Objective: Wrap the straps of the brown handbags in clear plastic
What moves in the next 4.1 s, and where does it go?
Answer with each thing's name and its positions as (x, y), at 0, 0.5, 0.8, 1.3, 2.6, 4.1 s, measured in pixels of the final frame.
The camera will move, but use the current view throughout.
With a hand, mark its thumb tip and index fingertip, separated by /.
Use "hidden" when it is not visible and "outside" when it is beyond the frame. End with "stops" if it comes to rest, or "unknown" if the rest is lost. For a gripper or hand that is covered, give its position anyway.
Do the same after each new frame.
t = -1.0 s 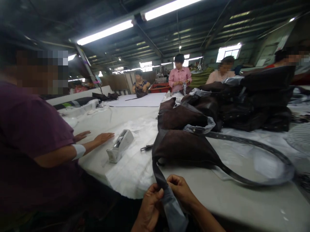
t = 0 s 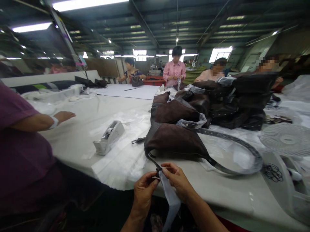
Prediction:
brown handbag with strap: (174, 140) (171, 142) (168, 142) (168, 143) (169, 145) (172, 143)
long clear plastic sleeve: (170, 198) (166, 195) (168, 184) (164, 187) (145, 203) (146, 208)
left hand: (158, 180)/(155, 175) (158, 172)/(157, 172) (159, 175)/(162, 170) (156, 172)/(157, 169) (142, 183)/(147, 184) (142, 189)/(142, 193)
right hand: (163, 170)/(162, 169) (161, 166)/(160, 165) (160, 166)/(161, 163) (158, 167)/(158, 166) (150, 180)/(146, 179) (149, 187)/(146, 189)

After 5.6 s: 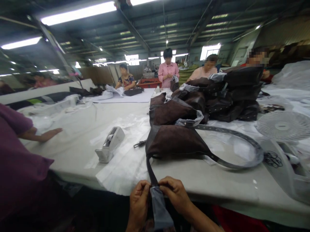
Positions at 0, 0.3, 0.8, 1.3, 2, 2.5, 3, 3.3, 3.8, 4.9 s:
long clear plastic sleeve: (160, 208) (164, 201) (165, 202) (169, 200) (166, 202) (176, 197) (191, 163) (177, 140) (174, 143) (174, 147)
left hand: (150, 185)/(150, 186) (155, 188)/(152, 184) (153, 186)/(151, 184) (158, 188)/(159, 188) (160, 182)/(161, 185) (164, 180)/(165, 178) (173, 160)/(176, 159) (169, 153)/(167, 152) (170, 157)/(168, 156) (169, 157)/(167, 153)
right hand: (161, 186)/(158, 186) (163, 183)/(159, 185) (161, 182)/(160, 185) (160, 179)/(160, 182) (164, 185)/(164, 184) (167, 179)/(169, 175) (178, 161)/(177, 166) (179, 148)/(178, 146) (174, 156)/(171, 158) (173, 158)/(172, 161)

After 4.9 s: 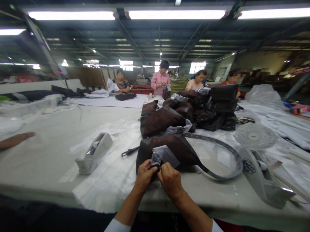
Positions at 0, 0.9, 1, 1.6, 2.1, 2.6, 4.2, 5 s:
long clear plastic sleeve: (164, 156) (160, 157) (160, 159) (161, 160) (163, 162) (163, 161) (165, 220) outside
left hand: (159, 167)/(157, 162) (156, 167)/(156, 164) (156, 167)/(156, 164) (155, 175)/(158, 165) (155, 172)/(156, 166) (153, 172)/(158, 163) (143, 221)/(143, 212) (137, 219)/(142, 217)
right hand: (162, 168)/(162, 171) (159, 173)/(158, 176) (157, 179)/(155, 180) (160, 171)/(158, 174) (160, 172)/(160, 174) (160, 171)/(161, 174) unknown

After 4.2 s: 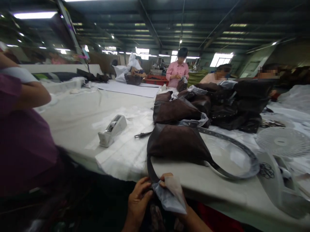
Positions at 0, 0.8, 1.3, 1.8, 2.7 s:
long clear plastic sleeve: (170, 195) (150, 209) (147, 206) (146, 187) (145, 162)
left hand: (151, 191)/(152, 185) (147, 189)/(151, 188) (147, 186)/(150, 187) (148, 168)/(149, 170) (149, 152)/(147, 150)

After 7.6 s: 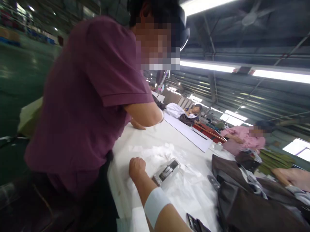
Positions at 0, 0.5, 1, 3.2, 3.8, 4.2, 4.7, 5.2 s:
brown handbag with strap: (252, 211) (252, 211) outside hidden outside outside outside outside
small clear plastic piece: hidden (166, 186) hidden outside hidden hidden hidden outside
right hand: (133, 167)/(132, 165) (177, 189)/(180, 172) unknown

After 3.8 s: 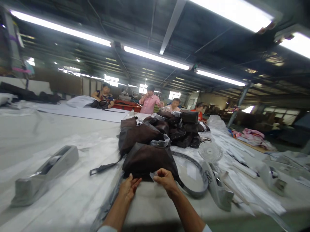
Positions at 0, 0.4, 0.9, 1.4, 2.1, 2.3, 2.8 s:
brown handbag with strap: (149, 160) (147, 160) (143, 162) (139, 162) (142, 163) (144, 163) (147, 164)
small clear plastic piece: (154, 176) (157, 178) (148, 182) (141, 183) (136, 183) (135, 184) (129, 183)
left hand: (133, 173)/(133, 176) (134, 173)/(132, 176) (134, 177)/(130, 180) (133, 178)/(131, 182) (133, 181)/(133, 184) (135, 183)/(133, 186) (128, 178)/(126, 184)
right hand: (153, 177)/(156, 177) (156, 176)/(159, 174) (148, 182)/(151, 172) (143, 182)/(145, 175) (136, 182)/(139, 182) (136, 182)/(138, 182) (131, 178)/(131, 181)

